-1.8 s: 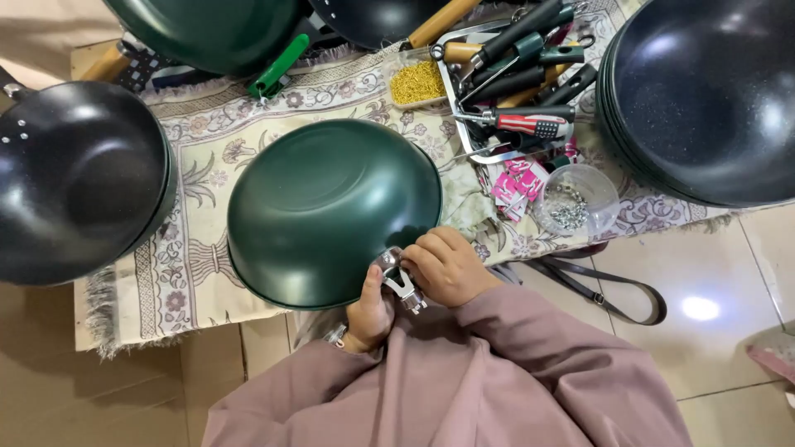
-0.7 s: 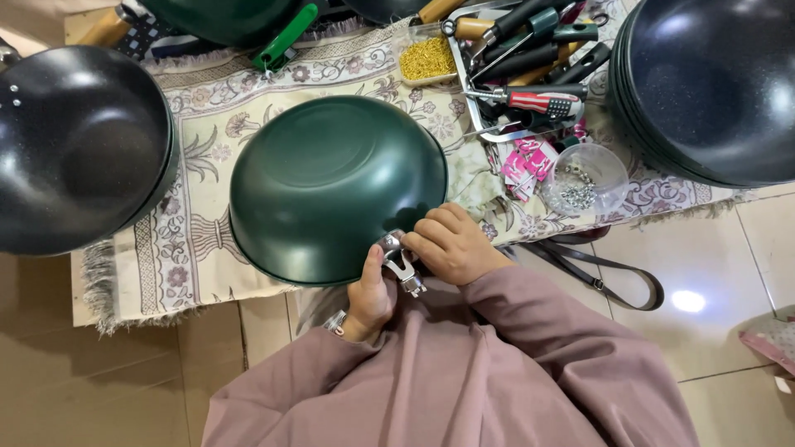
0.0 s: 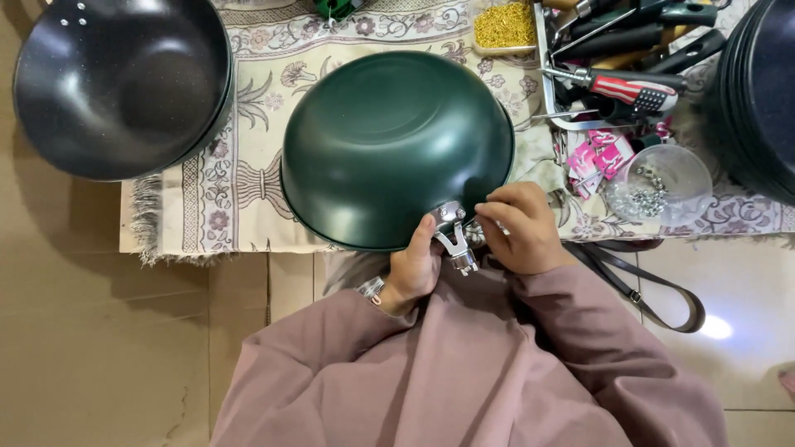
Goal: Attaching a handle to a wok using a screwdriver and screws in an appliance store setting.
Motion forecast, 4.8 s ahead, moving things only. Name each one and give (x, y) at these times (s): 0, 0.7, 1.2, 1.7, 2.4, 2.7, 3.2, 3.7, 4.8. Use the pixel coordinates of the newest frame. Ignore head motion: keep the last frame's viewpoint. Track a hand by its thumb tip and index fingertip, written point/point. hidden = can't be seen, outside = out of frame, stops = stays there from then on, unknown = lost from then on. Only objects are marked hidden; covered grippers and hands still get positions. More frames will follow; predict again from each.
left hand: (436, 219)/(435, 200) (423, 211)/(438, 199) (421, 213)/(449, 207) (415, 220)/(449, 227) (422, 217)/(447, 211) (423, 220)/(446, 232) (424, 216)/(447, 231) (423, 221)/(443, 223) (425, 220)/(442, 217)
right hand: (480, 211)/(477, 208) (456, 220)/(456, 214) (452, 219)/(448, 214) (447, 223)/(441, 218) (444, 223)/(447, 224) (434, 232)/(445, 236) stops

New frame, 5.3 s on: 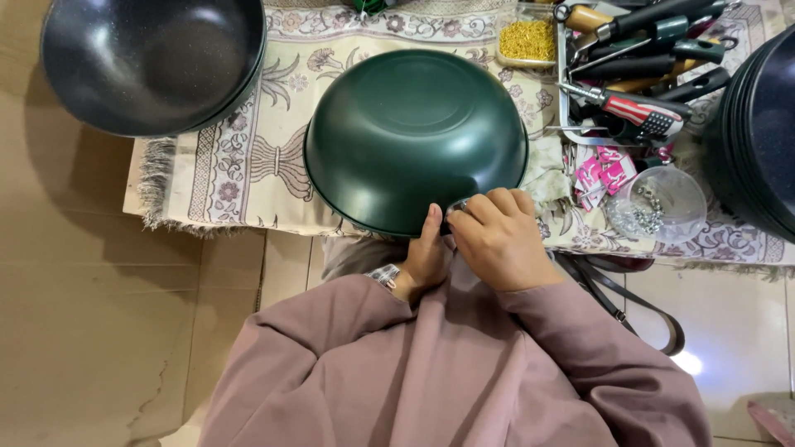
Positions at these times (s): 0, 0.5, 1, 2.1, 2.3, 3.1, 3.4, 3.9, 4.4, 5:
left hand: (441, 209)/(453, 217) (430, 209)/(440, 203) (435, 218)/(448, 218) (428, 215)/(442, 211) (430, 219)/(443, 212) (435, 205)/(470, 202) (430, 208)/(459, 205) (434, 211)/(455, 198) (429, 209)/(447, 198) (430, 212)/(454, 220)
right hand: (448, 216)/(458, 223) (467, 218)/(472, 212) (463, 208)/(465, 209) (447, 212)/(457, 221) (450, 214)/(458, 223) (473, 208)/(473, 208) (464, 204)/(467, 201) (479, 206)/(482, 199) (469, 206)/(473, 207) (462, 211)/(466, 215)

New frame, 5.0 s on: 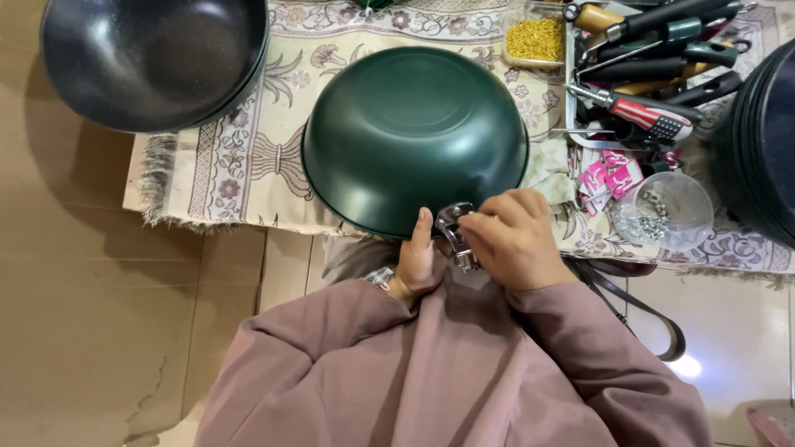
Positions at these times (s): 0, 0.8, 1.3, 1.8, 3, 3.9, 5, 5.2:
left hand: (430, 219)/(455, 228) (426, 214)/(442, 251) (429, 213)/(459, 214) (437, 209)/(465, 231) (430, 211)/(442, 209) (427, 222)/(444, 231) (434, 221)/(444, 223) (436, 208)/(446, 207)
right hand: (462, 221)/(466, 224) (432, 214)/(456, 226) (461, 223)/(465, 221) (440, 227)/(455, 229) (437, 218)/(453, 233) (442, 226)/(451, 231) (446, 222)/(453, 220) (479, 208)/(481, 202)

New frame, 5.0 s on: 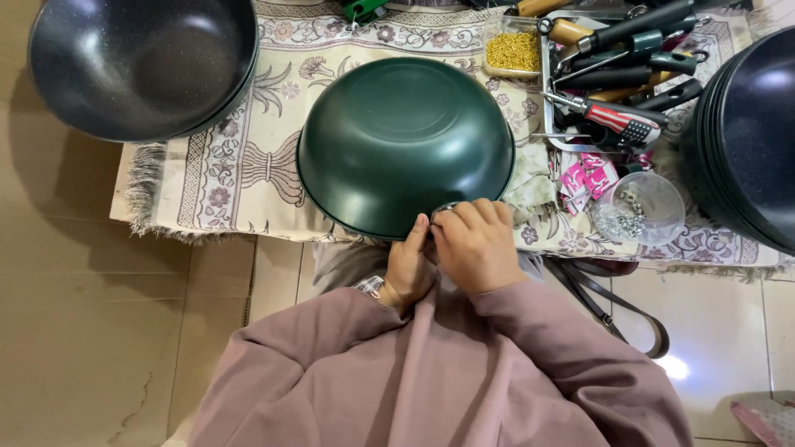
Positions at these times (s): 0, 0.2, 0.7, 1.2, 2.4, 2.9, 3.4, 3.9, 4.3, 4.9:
green wok with black interior: (405, 149) (402, 146) (403, 148) (404, 148) (402, 146) (403, 146) (403, 147) (401, 145) (394, 146) (367, 136)
silver metal handle bracket: hidden (446, 232) (442, 233) hidden (444, 233) (442, 234) (441, 234) (425, 233) (412, 232) (364, 215)
left hand: (423, 221)/(433, 223) (425, 207)/(435, 206) (420, 220)/(427, 209) (422, 217)/(436, 244) (422, 214)/(430, 203) (422, 220)/(428, 206) (420, 233)/(426, 223) (411, 219)/(423, 212) (379, 209)/(411, 213) (352, 281)/(332, 265)
right hand: (435, 219)/(442, 216) (467, 205)/(469, 199) (444, 210)/(446, 211) (429, 224)/(435, 224) (451, 209)/(459, 210) (440, 209)/(447, 214) (427, 221)/(435, 221) (419, 221)/(431, 224) (502, 183)/(508, 147) (477, 136)/(466, 89)

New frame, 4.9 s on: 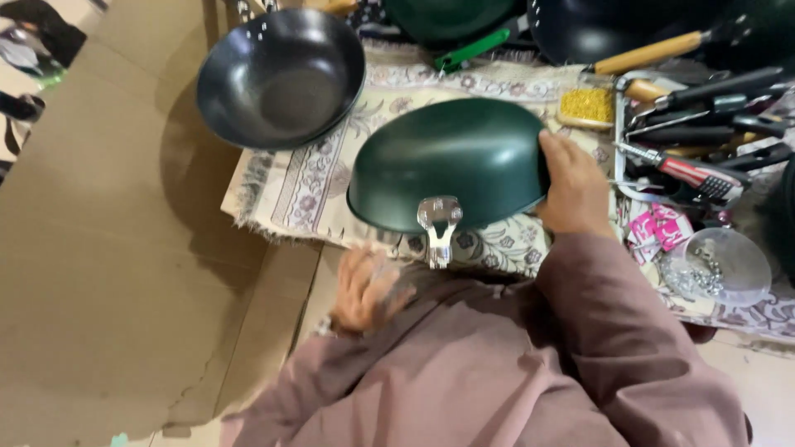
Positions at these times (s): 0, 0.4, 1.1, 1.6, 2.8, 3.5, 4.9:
green wok with black interior: (447, 164) (430, 154) (397, 141) (468, 170) (466, 169) (466, 172) (492, 203)
silver metal handle bracket: (439, 227) (388, 244) (263, 229) (329, 177) (362, 155) (349, 160) hidden
American flag pattern screwdriver: (686, 171) (686, 171) (686, 171) (686, 171) (658, 168) (678, 175) (472, 164)
left hand: (414, 289)/(400, 271) (398, 218)/(419, 195) (288, 210)/(267, 184) (363, 185)/(362, 194) (392, 206)/(383, 180) (400, 226)/(376, 196) (410, 144)/(419, 130)
right hand: (545, 175)/(540, 133) (521, 143)/(503, 107) (481, 139)/(492, 129) (564, 189)/(572, 173) (653, 176)/(662, 159) (693, 192)/(698, 180) (478, 172)/(475, 148)

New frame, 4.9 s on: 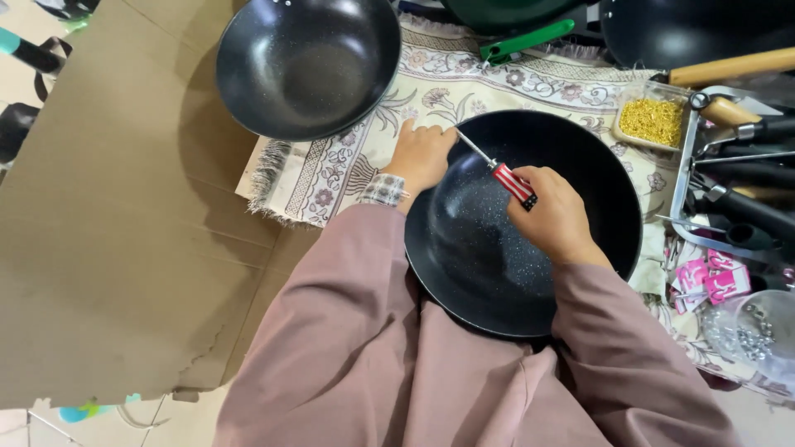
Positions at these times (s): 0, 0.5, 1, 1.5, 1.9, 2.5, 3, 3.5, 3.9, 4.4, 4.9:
American flag pattern screwdriver: (507, 179) (502, 183) (491, 183) (485, 181) (484, 177) (466, 184) (472, 178) (478, 178) (483, 178) (489, 173) (490, 173)
left hand: (441, 149)/(453, 135) (440, 157)/(448, 145) (438, 156)/(445, 148) (438, 156)/(443, 150) (437, 156)/(443, 151) (426, 163)/(429, 156) stops
right hand: (513, 198)/(514, 170) (503, 205)/(504, 181) (495, 203)/(496, 179) (494, 206)/(492, 184) (501, 204)/(495, 194) (490, 210)/(484, 191) (490, 196)/(490, 175) (494, 188)/(497, 175) (506, 205)/(505, 183) (505, 194)/(507, 171) (503, 185)/(508, 166)

